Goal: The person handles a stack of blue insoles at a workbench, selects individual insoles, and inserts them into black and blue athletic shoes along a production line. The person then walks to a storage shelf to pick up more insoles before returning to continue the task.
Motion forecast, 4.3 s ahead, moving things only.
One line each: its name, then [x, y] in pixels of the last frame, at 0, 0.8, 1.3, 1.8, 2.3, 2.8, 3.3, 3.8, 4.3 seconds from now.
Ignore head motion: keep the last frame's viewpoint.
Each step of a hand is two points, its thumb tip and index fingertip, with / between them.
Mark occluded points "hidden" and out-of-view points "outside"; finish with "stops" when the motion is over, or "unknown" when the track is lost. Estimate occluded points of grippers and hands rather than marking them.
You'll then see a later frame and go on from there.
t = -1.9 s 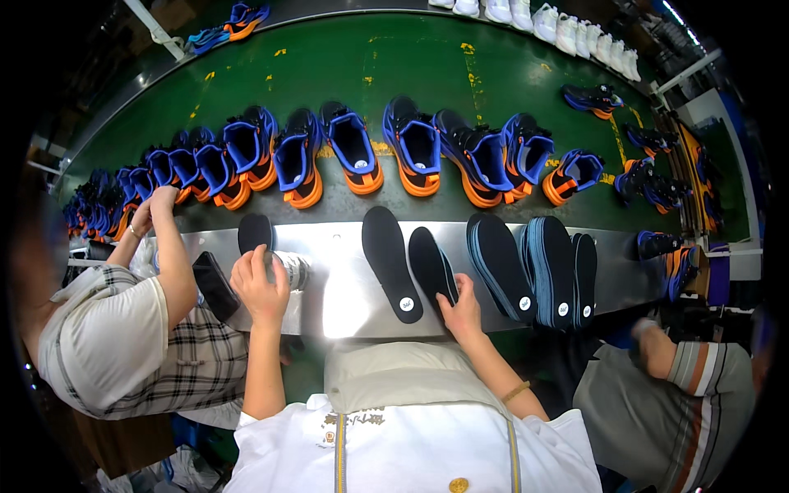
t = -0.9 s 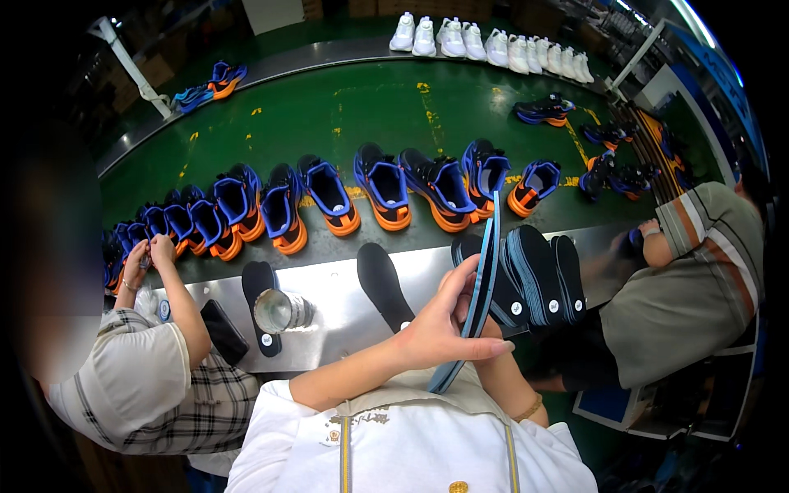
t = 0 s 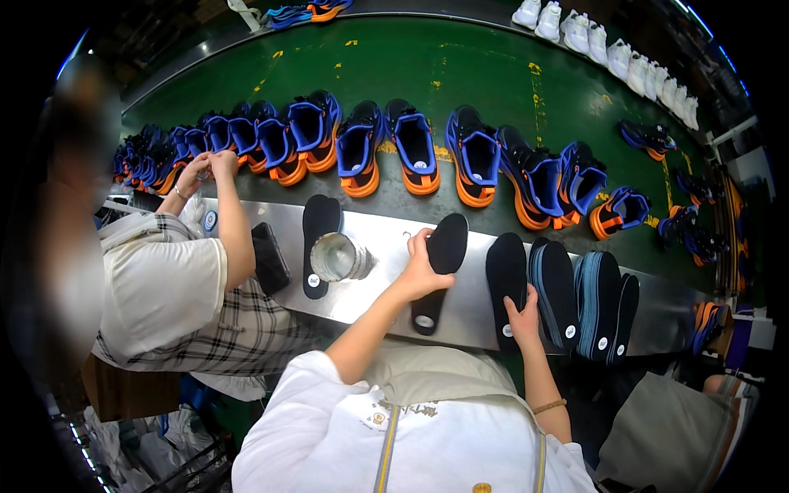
black insole with blue underside: [507, 286] [516, 286] [526, 283] [526, 283] [526, 283] [526, 283] [526, 283] [535, 283] [550, 295]
thin bunch of black insoles: [438, 271] [474, 260] [462, 236] [426, 278] [297, 233] [336, 249] [382, 226] [420, 274] [436, 329]
black insole with blue underside: [557, 293] [557, 293] [557, 293] [557, 293] [557, 293] [557, 293] [557, 293] [557, 293] [599, 269]
left hand: [448, 277]/[426, 229] [467, 323]/[461, 194] [475, 251]/[438, 185] [418, 275]/[402, 250] [277, 241]/[274, 225] [315, 240]/[315, 231] [333, 242]/[322, 212] [419, 273]/[410, 253] [574, 176]/[581, 149]
right hand: [507, 298]/[521, 286] [517, 298]/[538, 286] [525, 301]/[537, 279] [540, 310]/[545, 298] [533, 318]/[537, 307] [541, 322]/[545, 311] [543, 319]/[546, 311] [525, 327]/[547, 294] [577, 336]/[591, 320]

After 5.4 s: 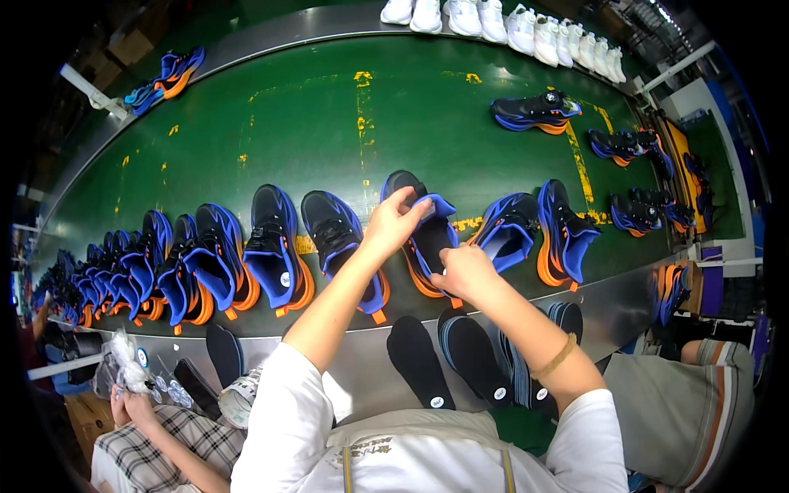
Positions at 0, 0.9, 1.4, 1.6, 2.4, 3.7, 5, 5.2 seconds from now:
black and blue athletic shoe: [423, 234] [421, 237] [422, 239] [417, 236] [338, 258] stops
black and blue athletic shoe: [505, 232] [505, 232] [505, 232] [505, 232] [505, 232] [417, 217] [562, 329] [584, 324]
left hand: [427, 203]/[408, 195] [421, 206]/[411, 202] [427, 216]/[423, 196] [427, 232]/[422, 208] [504, 234]/[525, 206] [463, 268]/[449, 259] [475, 417]/[496, 405] [545, 395]/[574, 386]
right hand: [439, 274]/[447, 262] [434, 266]/[436, 262] [440, 297]/[443, 290] [438, 307]/[444, 294] [544, 377]/[562, 360] [547, 376]/[563, 358] [514, 376]/[522, 342] [595, 338]/[601, 320]

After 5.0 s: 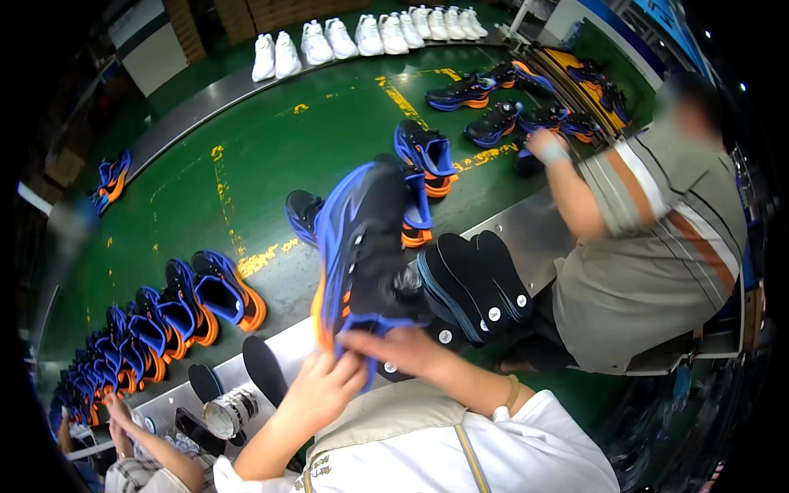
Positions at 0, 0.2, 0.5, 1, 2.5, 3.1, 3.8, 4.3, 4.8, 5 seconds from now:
black and blue athletic shoe: [366, 259] [438, 256] [542, 230] [536, 209] stops
black and blue athletic shoe: [306, 217] [306, 217] [306, 217] [327, 224] [330, 220] [329, 215] [335, 221] [326, 214] [328, 214] [332, 220]
black insole with blue underside: [469, 279] [469, 279] [469, 279] [472, 261] [367, 209] [336, 213] [348, 221] [339, 217] stops
left hand: [339, 390]/[354, 371] [423, 350]/[453, 326] [344, 242]/[325, 217] [316, 207]/[303, 193] [321, 192]/[319, 197] [324, 195]/[318, 200] [325, 199]/[328, 205] [338, 211]/[325, 194] [332, 212]/[324, 204] [337, 212]/[333, 201]
right hand: [361, 334]/[362, 297] [486, 270]/[477, 245] [558, 240]/[556, 229] [484, 301]/[496, 280] [412, 251]/[417, 241] [368, 239]/[369, 231] [363, 241]/[366, 237] [363, 248]/[367, 241] [368, 262]/[364, 245] [349, 266]/[335, 237]

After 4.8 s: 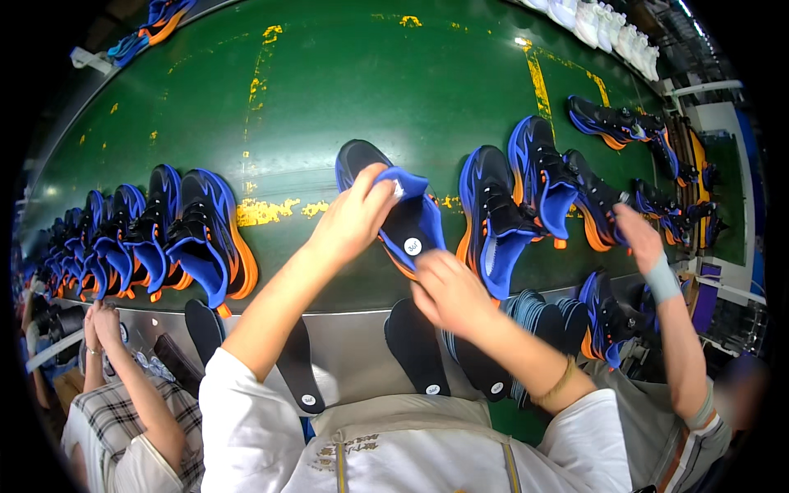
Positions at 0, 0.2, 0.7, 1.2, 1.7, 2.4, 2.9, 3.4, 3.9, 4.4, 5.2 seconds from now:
black and blue athletic shoe: [608, 318] [608, 318] [608, 318] [608, 318] [608, 318] [608, 318] [608, 318] [608, 318] [608, 318] [608, 318] [644, 347]
black and blue athletic shoe: [493, 219] [493, 219] [493, 219] [493, 219] [496, 226] [470, 210] [469, 210] [461, 215] [465, 215] [469, 224] [443, 213]
black insole with blue underside: hidden hidden hidden [565, 345] [561, 344] [491, 230] [489, 228] [477, 229] [489, 240] [481, 234] [481, 234]
left hand: [400, 209]/[395, 193] [406, 207]/[408, 190] [399, 220]/[398, 207] [301, 135]/[304, 138] [511, 230]/[514, 194] [493, 189]/[477, 190] [489, 184]/[472, 187] [485, 194]/[469, 197] [481, 207]/[475, 183] [454, 212]/[457, 206] [422, 194]/[428, 180]
right hand: [414, 292]/[419, 267] [386, 273]/[384, 218] [439, 296]/[442, 274] [437, 303]/[443, 277] [542, 378]/[565, 361] [487, 248]/[489, 239] [491, 249]/[491, 246] [476, 250]/[475, 243] [482, 280]/[492, 261] [500, 308]/[506, 291] [615, 309]/[626, 295]

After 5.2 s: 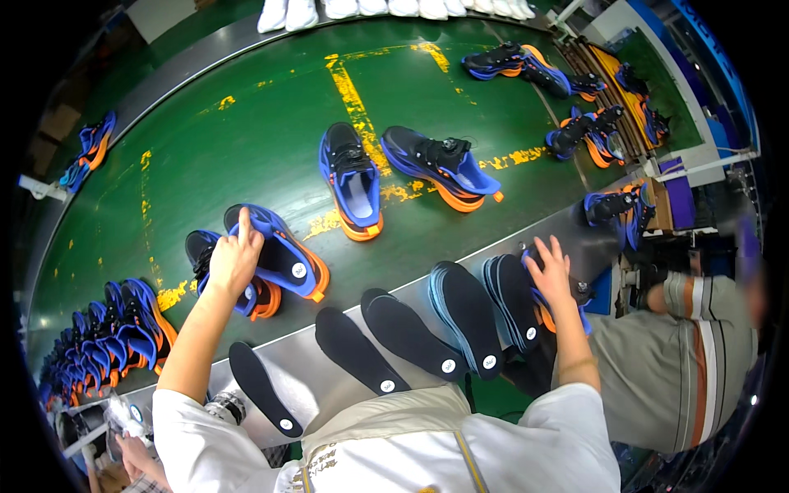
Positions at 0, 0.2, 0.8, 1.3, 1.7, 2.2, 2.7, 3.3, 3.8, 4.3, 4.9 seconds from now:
black and blue athletic shoe: [557, 293] [542, 273] stops
black and blue athletic shoe: [351, 180] [351, 180] [354, 184] [359, 213] [355, 211] [358, 209] [361, 208] [367, 208] [361, 206] stops
black insole with blue underside: [413, 335] [413, 335] [415, 329] [398, 223] [387, 218] [379, 217] [382, 214] hidden hidden [378, 214] [375, 210]
left hand: [247, 245]/[248, 233] [232, 228]/[228, 225] [365, 153]/[353, 151] [361, 177]/[352, 200] [360, 179]/[356, 194] [365, 182]/[365, 185] [367, 181]/[359, 199] [374, 175]/[372, 185] [392, 195]/[372, 180] [352, 172]/[336, 171] [353, 216]/[351, 204]
right hand: [528, 262]/[537, 241] [485, 317]/[491, 301] [432, 370]/[447, 360] [425, 260]/[429, 254] [420, 242]/[418, 238] [400, 239]/[403, 230] [391, 234]/[390, 232] [392, 235]/[385, 229] [365, 219]/[362, 216] [394, 253]/[409, 244] [407, 269]/[405, 250]

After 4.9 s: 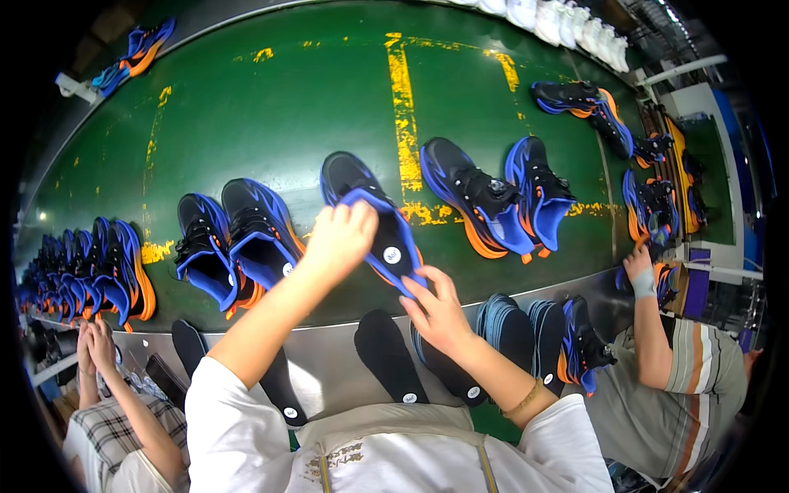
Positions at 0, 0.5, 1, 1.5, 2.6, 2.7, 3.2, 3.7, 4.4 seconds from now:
black and blue athletic shoe: [475, 198] [475, 198] [471, 200] [461, 210] [459, 215] [462, 216] [466, 212] [460, 222] [486, 222]
black insole with blue underside: [509, 339] [515, 341] [574, 313] [475, 223] [467, 228] [469, 226] [480, 236] [466, 238] [466, 238]
left hand: [364, 229]/[366, 215] [301, 148]/[302, 166] [494, 182]/[474, 169] [481, 189]/[458, 196] [471, 196]/[454, 202] [473, 198]/[459, 203] [469, 214]/[465, 191] [431, 221]/[432, 211] [536, 169]/[523, 171]
right hand: [407, 304]/[410, 283] [500, 382]/[526, 354] [568, 341]/[568, 336] [472, 243]/[470, 242] [467, 250]/[468, 247] [466, 247]/[468, 246] [473, 273]/[475, 258] [465, 297]/[467, 282] [487, 379]/[502, 362]

